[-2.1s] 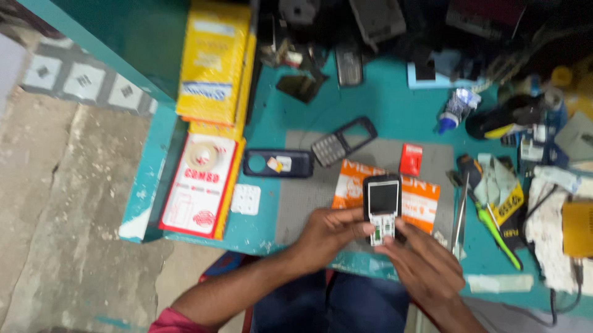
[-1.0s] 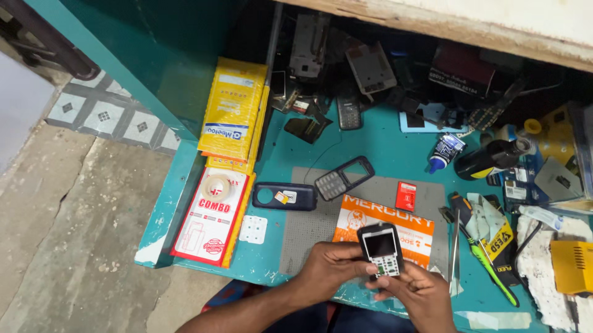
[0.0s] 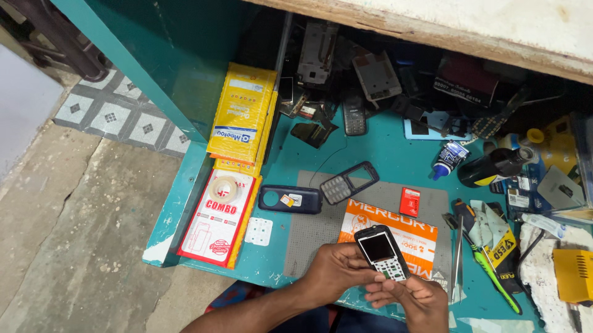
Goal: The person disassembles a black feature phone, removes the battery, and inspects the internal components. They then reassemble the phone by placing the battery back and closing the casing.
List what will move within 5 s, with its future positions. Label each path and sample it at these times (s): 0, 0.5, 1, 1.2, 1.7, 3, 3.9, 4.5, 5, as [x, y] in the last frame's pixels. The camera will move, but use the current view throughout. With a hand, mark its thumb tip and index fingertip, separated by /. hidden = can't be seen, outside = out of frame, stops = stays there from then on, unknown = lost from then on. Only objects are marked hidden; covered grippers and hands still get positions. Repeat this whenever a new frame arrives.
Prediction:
black feature phone body with exposed screen and keypad board: [381, 253] [381, 252] [378, 248] [374, 243] [391, 248] [379, 251] [371, 249] [369, 251] [365, 252]
left hand: [375, 273]/[380, 263] [376, 274]/[381, 263] [376, 272]/[381, 257] [375, 266]/[378, 249] [373, 275]/[377, 270] [381, 278]/[391, 269] [378, 270]/[384, 270] stops
right hand: [390, 283]/[381, 281] [389, 281]/[381, 281] [389, 283]/[380, 283] [393, 286]/[407, 263] [429, 271]/[435, 264] [407, 279]/[428, 282] [396, 287]/[415, 293] [398, 290]/[419, 293] [397, 277]/[412, 280]

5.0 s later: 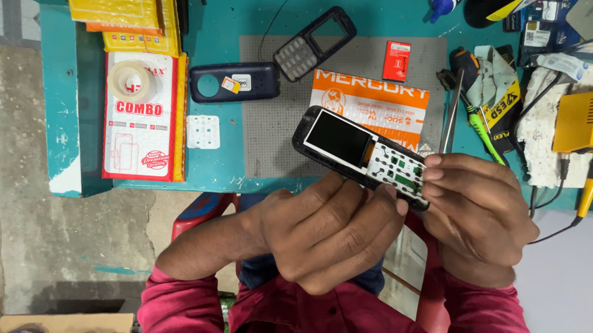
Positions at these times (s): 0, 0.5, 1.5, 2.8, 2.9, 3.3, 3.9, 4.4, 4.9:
black feature phone body with exposed screen and keypad board: [361, 157] [356, 155] [356, 156] [359, 156] [361, 157] [361, 162] [358, 164] [376, 154] [393, 155]
left hand: [382, 197]/[391, 197] [375, 189]/[383, 189] [377, 191]/[381, 195] [372, 197]/[386, 191] [375, 200]/[390, 194] [371, 191]/[390, 187] [370, 194]/[387, 189] [382, 183]/[395, 168] [395, 195]/[403, 188]
right hand: [407, 181]/[430, 187] [412, 174]/[428, 180] [401, 187]/[444, 191] [406, 184]/[427, 191] [407, 190]/[428, 197] [408, 182]/[435, 193] [402, 177]/[424, 195] [413, 166]/[429, 176] [407, 195]/[447, 184]

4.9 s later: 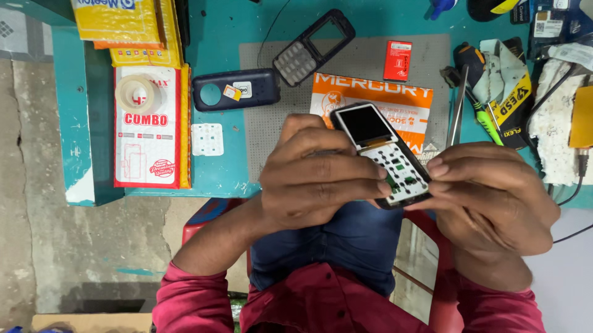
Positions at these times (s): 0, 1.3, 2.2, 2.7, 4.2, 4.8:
black feature phone body with exposed screen and keypad board: [380, 154] [385, 160] [384, 158] [381, 154] [397, 169] [439, 140]
left hand: [382, 194]/[388, 186] [388, 201]/[385, 179] [386, 195]/[382, 175] [384, 194]/[379, 174] [386, 223]/[385, 225] [372, 207]/[387, 161]
right hand: [397, 193]/[436, 181] [391, 200]/[424, 179] [389, 195]/[422, 172] [387, 194]/[419, 172] [404, 214]/[420, 221] [421, 196]/[418, 199]

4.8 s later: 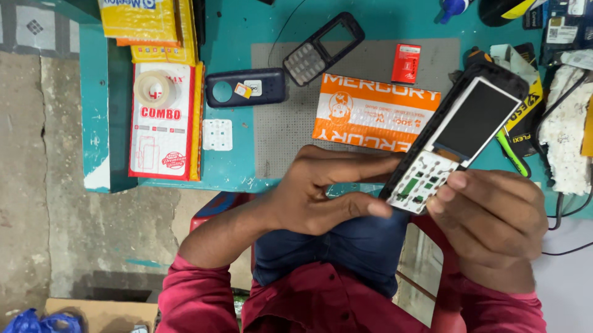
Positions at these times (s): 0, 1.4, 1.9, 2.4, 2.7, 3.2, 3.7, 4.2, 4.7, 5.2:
black feature phone body with exposed screen and keypad board: [451, 143] [451, 140] [453, 139] [450, 140] [436, 125] [398, 153] [365, 172] [366, 181] [366, 183] [363, 184]
left hand: [379, 207]/[396, 162] [366, 188]/[389, 152] [370, 182]/[386, 148] [369, 182]/[385, 141] [370, 174]/[390, 146] [388, 197]/[416, 127] [389, 220]/[372, 147] [393, 232]/[372, 159] [390, 228]/[374, 162] [377, 223]/[366, 161]
right hand: [430, 199]/[427, 202] [425, 184]/[428, 192] [432, 189]/[421, 200] [428, 177]/[422, 195] [425, 173]/[444, 189] [441, 168]/[453, 170] [408, 209]/[438, 203] [415, 213]/[432, 211] [409, 212]/[419, 213] [411, 209]/[420, 213]

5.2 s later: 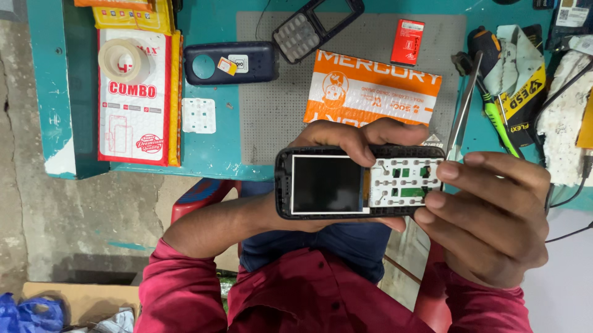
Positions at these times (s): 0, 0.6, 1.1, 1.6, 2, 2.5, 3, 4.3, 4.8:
black feature phone body with exposed screen and keypad board: [359, 182] [361, 165] [362, 163] [361, 154] [368, 121] [349, 108] [344, 100] [361, 93] [370, 108]
left hand: [374, 225]/[365, 158] [384, 220]/[370, 147] [385, 218]/[371, 147] [371, 206]/[379, 114] [383, 161]/[390, 137] [352, 141]/[361, 115] [350, 135]/[363, 111] [342, 125]/[367, 113] [354, 137]/[366, 132]
right hand: [411, 209]/[422, 214] [420, 196]/[485, 216] [412, 198]/[434, 199] [418, 197]/[420, 199] [395, 192]/[397, 184] [388, 144]/[386, 119] [378, 133]/[376, 115] [384, 134]/[380, 119] [388, 137]/[393, 129]

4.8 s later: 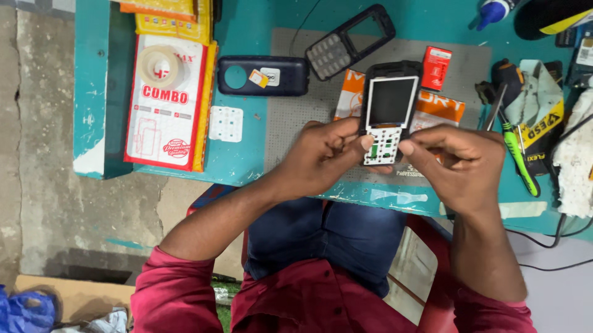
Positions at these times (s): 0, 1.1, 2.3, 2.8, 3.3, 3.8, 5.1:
black feature phone body with exposed screen and keypad board: [389, 116] [399, 140] [393, 129] [389, 127] [389, 131] [390, 126] [386, 115]
left hand: [373, 142]/[383, 138] [374, 162]/[387, 152] [376, 145]/[396, 136] [373, 145]/[392, 141] [372, 151]/[394, 146] [370, 150]/[396, 136] [366, 148]/[382, 115]
right hand: [403, 145]/[409, 137] [409, 154]/[408, 136] [403, 160]/[389, 130] [395, 159]/[386, 122] [398, 165]/[388, 127] [401, 158]/[388, 126] [388, 159]/[382, 116]

